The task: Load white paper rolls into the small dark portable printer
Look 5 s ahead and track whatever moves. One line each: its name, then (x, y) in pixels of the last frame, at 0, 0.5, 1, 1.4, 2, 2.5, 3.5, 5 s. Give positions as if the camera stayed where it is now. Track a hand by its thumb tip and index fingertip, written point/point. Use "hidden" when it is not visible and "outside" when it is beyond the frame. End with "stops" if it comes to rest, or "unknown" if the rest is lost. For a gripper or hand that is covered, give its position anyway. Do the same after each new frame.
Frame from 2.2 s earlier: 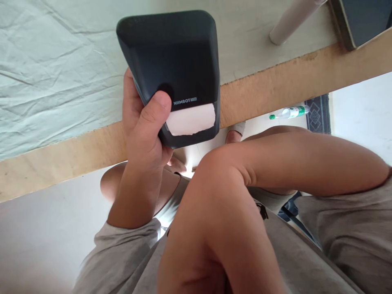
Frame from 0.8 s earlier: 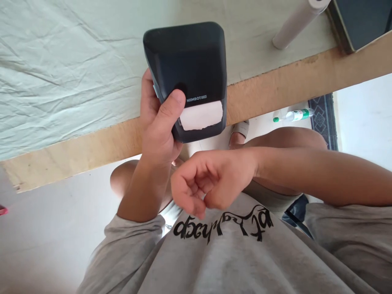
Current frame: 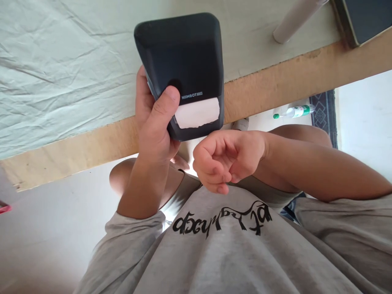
small dark portable printer: (184, 76) (184, 77) (188, 78) (194, 84) (194, 83) (193, 84) (186, 80) (165, 69)
thin white paper roll with wide black core: hidden hidden hidden hidden hidden hidden (199, 74) (278, 38)
left hand: (177, 91)/(165, 63) (159, 88)/(165, 65) (167, 82)/(167, 61) (170, 93)/(172, 65) (149, 81)/(174, 58) (142, 72)/(178, 74) (153, 76)/(183, 67) (99, 65)/(165, 63)

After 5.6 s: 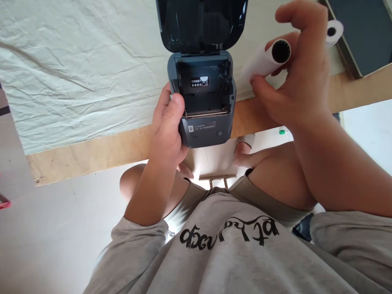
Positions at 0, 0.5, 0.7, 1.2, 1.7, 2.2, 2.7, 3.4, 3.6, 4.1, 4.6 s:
small dark portable printer: (203, 92) (204, 94) (203, 96) (208, 93) (210, 94) (209, 94) (210, 96) (207, 97) (207, 96) (213, 95) (214, 103)
thin white paper roll with wide black core: (267, 62) (258, 65) stops
white paper roll with narrow core: (331, 34) (331, 34) (331, 34) (313, 44) (314, 45) (318, 39) (233, 80) (212, 95) (210, 104) (219, 107) hidden
left hand: (153, 88)/(191, 81) (167, 90)/(192, 84) (163, 91)/(194, 87) (171, 87)/(198, 83) (171, 90)/(199, 84) (171, 91)/(199, 84) (197, 101)/(197, 85) (193, 105)/(201, 90) (190, 117)/(197, 90) (214, 132)/(202, 86) (204, 128)/(199, 91)
right hand: (260, 87)/(264, 34) (249, 88)/(251, 39) unknown

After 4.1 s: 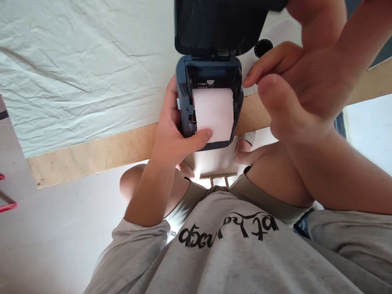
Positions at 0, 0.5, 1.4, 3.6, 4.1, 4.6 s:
white paper roll with narrow core: (213, 106) hidden hidden hidden (327, 20) (305, 35)
left hand: (211, 132)/(197, 84) (200, 128)/(195, 89) (147, 86)/(195, 82) (176, 95)/(202, 86) (179, 89)/(200, 83) (184, 88)/(200, 83)

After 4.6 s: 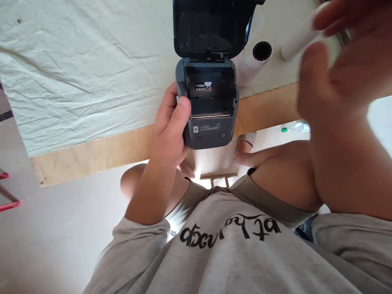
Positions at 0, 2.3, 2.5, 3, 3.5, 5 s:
thin white paper roll with wide black core: (253, 63) (217, 82) (211, 95) (212, 105) hidden hidden
left hand: (182, 89)/(199, 84) (176, 95)/(195, 85) (177, 99)/(196, 87) (206, 135)/(191, 92) (205, 131)/(194, 90) (163, 85)/(197, 92)
right hand: (305, 44)/outside (227, 85)/(211, 80) (221, 91)/(216, 97) (253, 86)/(250, 35) (229, 100)/(221, 59) (222, 122)/(216, 46)

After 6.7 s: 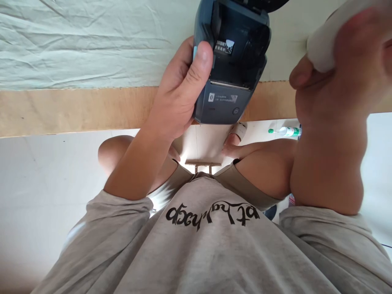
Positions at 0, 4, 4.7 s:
left hand: (215, 42)/(237, 50) (221, 110)/(221, 10) (217, 90)/(216, 42)
right hand: (343, 23)/(331, 10) (281, 54)/(282, 4) (259, 74)/(257, 39)

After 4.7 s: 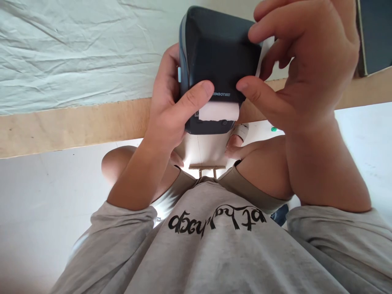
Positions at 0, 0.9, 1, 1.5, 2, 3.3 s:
small dark portable printer: (218, 69) (212, 74) (222, 80) (220, 99) (216, 107) (211, 100)
left hand: (208, 98)/(204, 51) (196, 91)/(199, 55) (213, 117)/(209, 64) (173, 206)/(154, 189) (166, 231)/(161, 229) unknown
right hand: (250, 78)/(244, 44) (227, 105)/(229, 57) (225, 92)/(225, 66) (238, 107)/(221, 53) (236, 113)/(208, 67) (265, 96)/(225, 55)

